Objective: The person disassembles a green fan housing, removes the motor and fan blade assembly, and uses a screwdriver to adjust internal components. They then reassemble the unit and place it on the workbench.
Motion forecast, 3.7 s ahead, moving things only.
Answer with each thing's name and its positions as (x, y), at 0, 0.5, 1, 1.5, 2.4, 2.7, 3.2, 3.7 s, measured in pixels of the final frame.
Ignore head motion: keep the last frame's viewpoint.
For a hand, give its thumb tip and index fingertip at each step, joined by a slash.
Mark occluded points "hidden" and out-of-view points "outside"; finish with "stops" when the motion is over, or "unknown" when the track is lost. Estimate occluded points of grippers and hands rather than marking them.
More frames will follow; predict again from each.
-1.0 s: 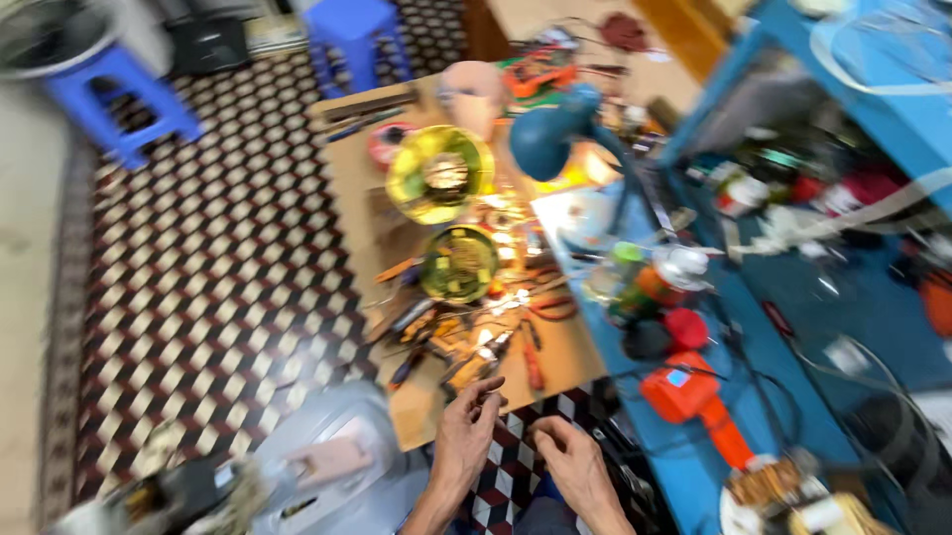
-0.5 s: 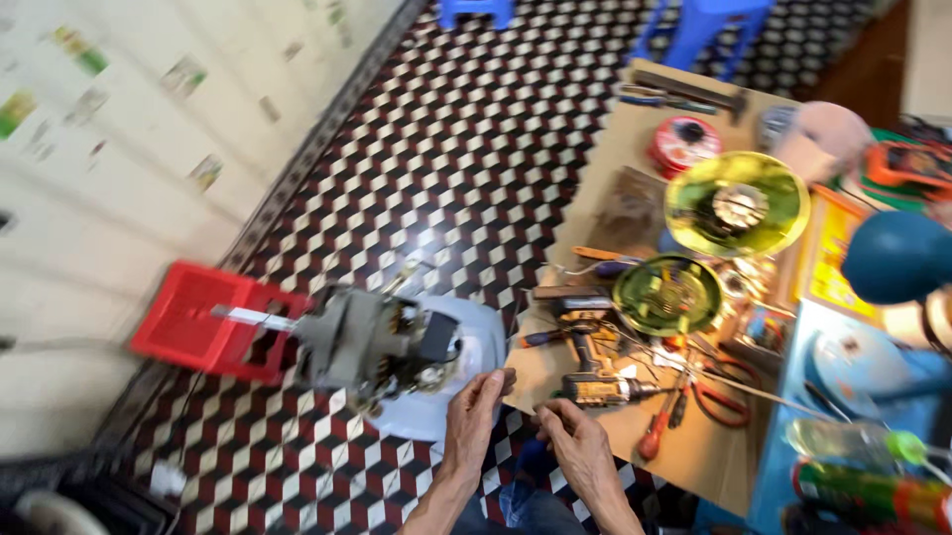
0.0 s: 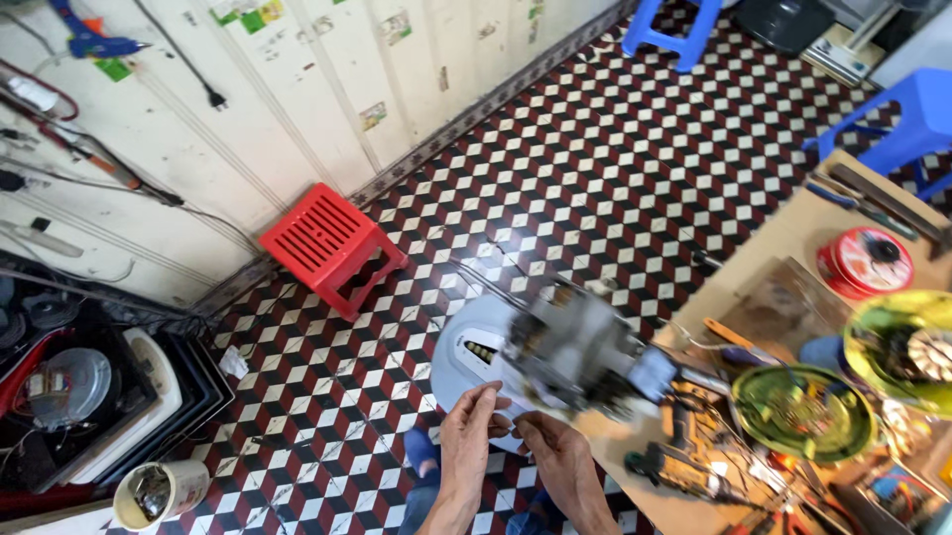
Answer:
left hand: (487, 392)/(503, 390) (368, 344)/(392, 340) (333, 242)/(363, 252) (411, 98)/(430, 112) (612, 19)/(624, 22) (687, 32)/(698, 45) (848, 66)/(875, 65) outside
right hand: (525, 428)/(517, 425) (424, 339)/(411, 357) (391, 228)/(391, 240) (448, 97)/(446, 116) (630, 31)/(616, 51) (701, 55)/(689, 72) (860, 89)/(901, 100) outside

